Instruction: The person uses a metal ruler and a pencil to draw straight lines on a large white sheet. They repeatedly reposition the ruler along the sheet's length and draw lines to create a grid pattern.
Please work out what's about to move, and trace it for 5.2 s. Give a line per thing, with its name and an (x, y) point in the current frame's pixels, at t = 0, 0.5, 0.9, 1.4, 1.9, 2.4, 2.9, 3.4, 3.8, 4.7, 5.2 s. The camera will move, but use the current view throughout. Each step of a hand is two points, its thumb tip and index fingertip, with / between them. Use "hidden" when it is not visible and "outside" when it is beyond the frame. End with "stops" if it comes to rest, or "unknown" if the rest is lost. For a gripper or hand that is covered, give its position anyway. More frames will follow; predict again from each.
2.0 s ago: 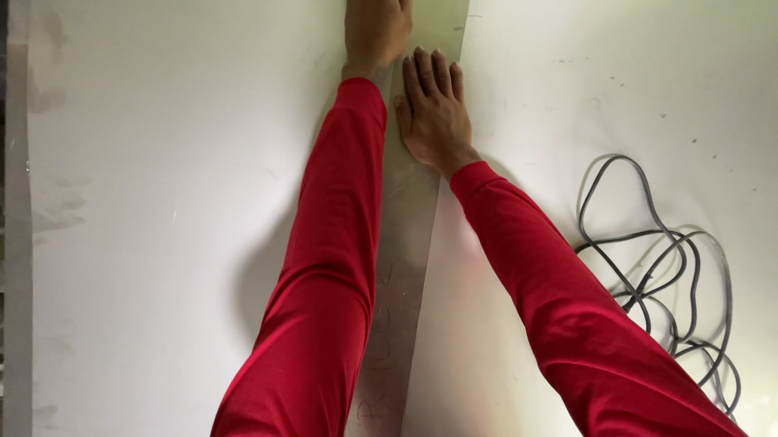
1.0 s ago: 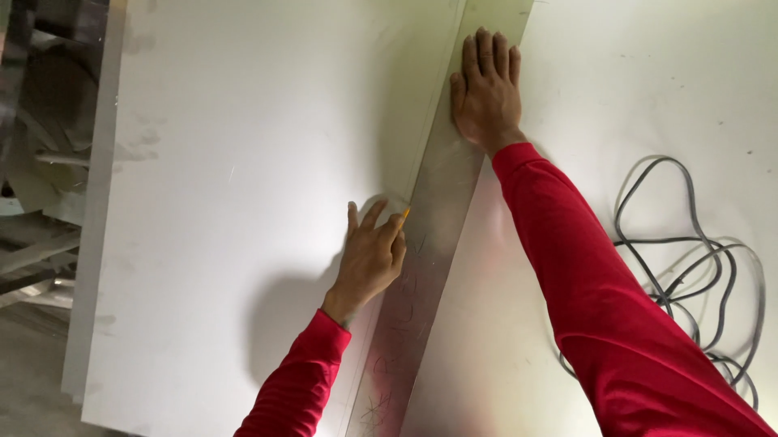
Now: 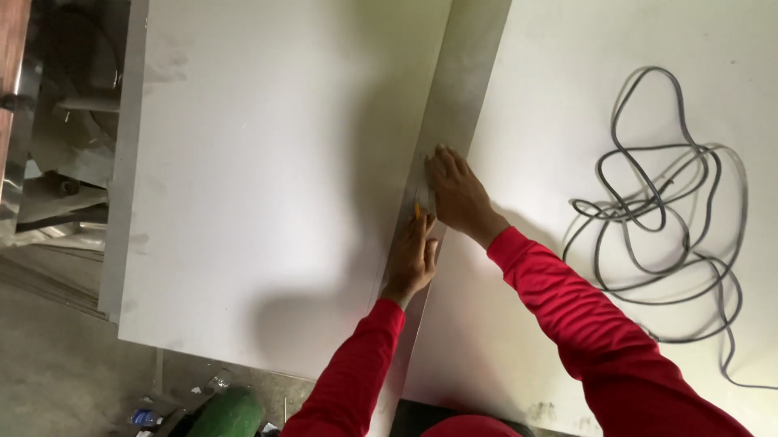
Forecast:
long metal ruler: (442, 152) (419, 245) (417, 254) (409, 268) (407, 286) (401, 304) (397, 314) (405, 294) (410, 286) (410, 295) (411, 307)
yellow pencil: (417, 212) (394, 191) (398, 213) (383, 346) (387, 354) (368, 318) (362, 351) (357, 380) hidden hidden (363, 369)
left hand: (436, 239)/(428, 213) (389, 189)/(394, 180) (394, 218)/(402, 217) (389, 370)/(387, 347) (392, 372)/(393, 354) (369, 328)/(373, 312) (343, 417)/(347, 407) (362, 382)/(361, 374) (370, 381)/(370, 378) (363, 383)/(357, 382) (379, 370)/(376, 374)
right hand: (435, 185)/(426, 156) (413, 246)/(427, 163) (416, 242)/(429, 156) (417, 241)/(427, 157) (397, 331)/(390, 310) (370, 377)/(389, 322) (370, 377)/(390, 321) (368, 357)/(390, 319) (374, 318)/(407, 280) (378, 313)/(417, 277) (383, 317)/(427, 279)

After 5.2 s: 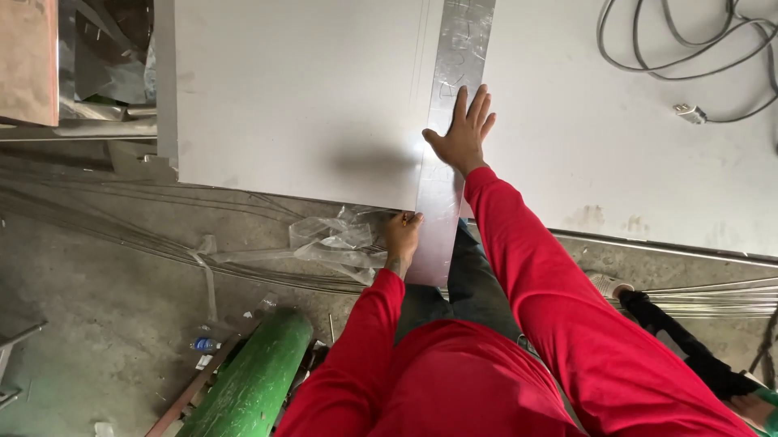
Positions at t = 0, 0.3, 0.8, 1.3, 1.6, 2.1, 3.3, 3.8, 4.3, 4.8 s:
long metal ruler: (450, 134) (451, 137) (454, 127) (452, 129) (450, 127) (450, 125) (462, 60) (469, 21) outside outside
yellow pencil: (408, 218) (410, 220) (413, 217) (414, 218) (414, 218) (411, 216) hidden (418, 174) (453, 15) (451, 6)
left hand: (424, 217)/(421, 222) (426, 217)/(423, 224) (425, 216)/(425, 223) (423, 214)/(425, 223) (422, 213)/(425, 221) (420, 213)/(423, 222) (420, 213)/(427, 176) (420, 177)/(447, 154) (498, 15)/outside (503, 7)/outside
right hand: (424, 134)/(464, 88) (426, 135)/(468, 88) (427, 135)/(471, 89) (425, 135)/(470, 88) (424, 134)/(468, 87) (424, 134)/(468, 87) outside outside outside outside

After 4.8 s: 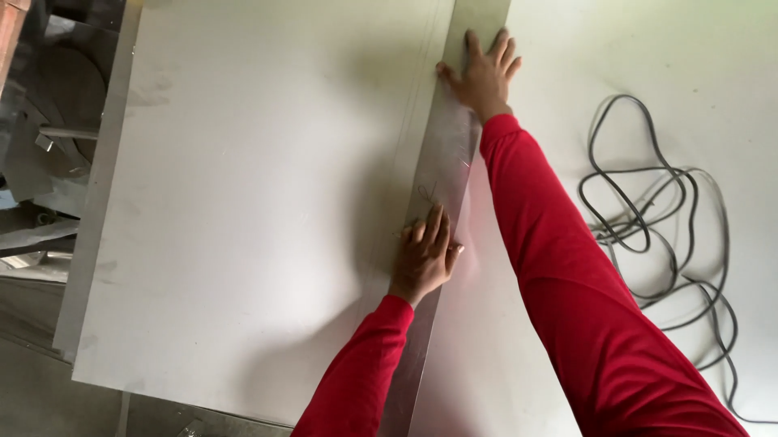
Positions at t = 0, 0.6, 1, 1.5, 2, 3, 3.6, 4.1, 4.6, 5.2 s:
long metal ruler: (444, 182) (444, 174) (443, 171) (445, 171) (447, 168) (441, 181) (440, 200) (440, 185) (447, 173) (446, 175)
yellow pencil: (406, 232) (405, 232) (404, 230) (404, 231) (405, 233) hidden (377, 404) (406, 312) (439, 212) (440, 210)
left hand: (458, 243)/(446, 214) (456, 241)/(446, 212) (457, 239)/(446, 212) (456, 239)/(446, 211) (457, 240)/(446, 211) (424, 300)/(421, 309) (402, 394)/(390, 377) (444, 251)/(446, 226) (447, 235)/(449, 215) (456, 235)/(447, 215)
right hand: (440, 66)/(471, 32) (452, 11)/outside (453, 11)/outside (457, 11)/outside (456, 12)/outside (455, 11)/outside (455, 10)/outside (455, 9)/outside (454, 11)/outside (455, 11)/outside

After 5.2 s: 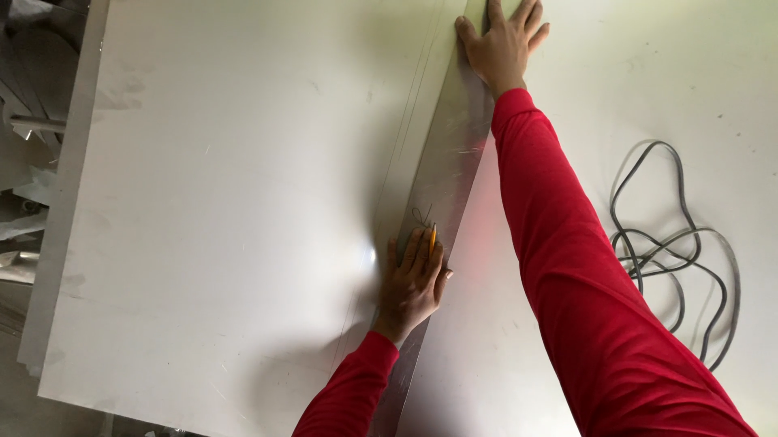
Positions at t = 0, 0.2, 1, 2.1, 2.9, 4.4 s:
long metal ruler: (441, 200) (442, 201) (433, 228) (378, 390) (383, 380) (380, 398)
yellow pencil: (433, 239) (431, 238) (430, 234) (368, 352) (327, 414) (327, 427)
left hand: (448, 267)/(440, 246) (450, 267)/(440, 243) (449, 270)/(439, 244) (366, 396)/(379, 359) (337, 424)/(330, 432) outside
right hand: (460, 20)/outside (460, 19)/outside (403, 396)/(395, 381) outside/(369, 368) (354, 381)/(366, 361) (350, 395)/(362, 371)

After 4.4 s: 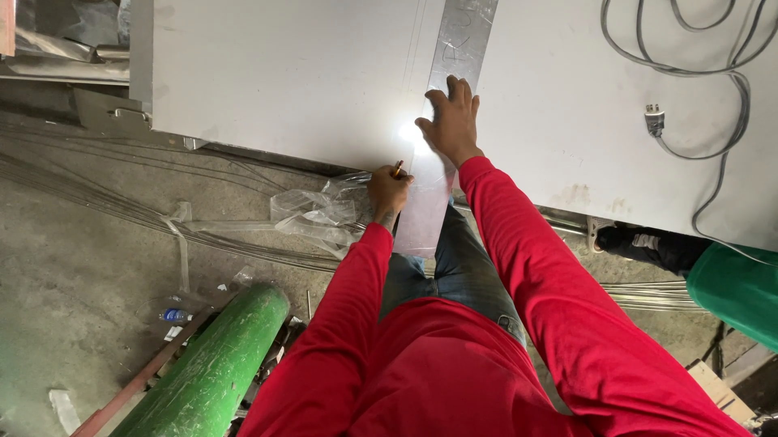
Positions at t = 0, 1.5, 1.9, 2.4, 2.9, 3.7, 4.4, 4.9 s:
long metal ruler: (444, 127) (450, 93) (450, 82) (462, 44) outside outside outside outside
yellow pencil: (396, 169) (398, 166) (403, 152) (449, 107) (473, 50) (472, 39) outside hidden
left hand: (413, 177)/(407, 179) (413, 176)/(405, 175) (409, 146)/(404, 148) (454, 93)/(455, 89) (477, 32)/(478, 20) (481, 33)/(479, 22) outside outside
right hand: (418, 123)/(428, 96) (418, 119)/(427, 94) (432, 113)/(424, 95) (452, 101)/(441, 86) outside outside outside outside

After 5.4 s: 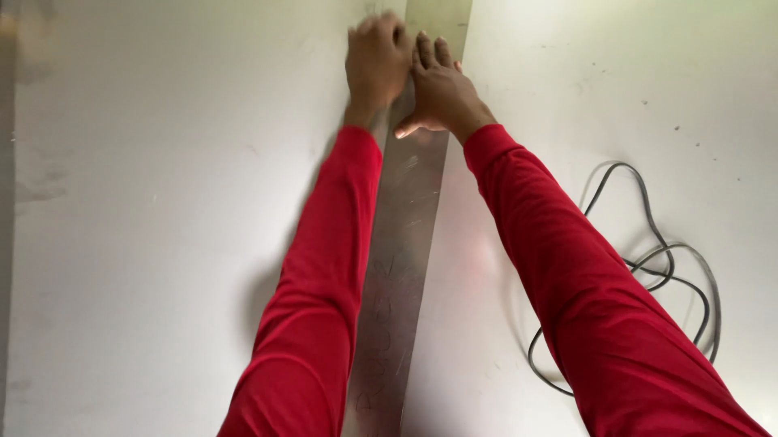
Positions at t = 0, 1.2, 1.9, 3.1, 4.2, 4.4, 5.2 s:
long metal ruler: (406, 218) (397, 297) (377, 345) (375, 386) (368, 432) outside (407, 434)
yellow pencil: hidden (382, 340) (358, 231) outside outside outside hidden
left hand: (399, 30)/(397, 42) (381, 345)/(382, 328) (355, 231)/(361, 231) outside outside outside outside
right hand: (395, 141)/(409, 40) (396, 288)/(376, 257) (370, 330)/(376, 245) (373, 333)/(367, 315) outside/(362, 410) outside/(360, 411) outside

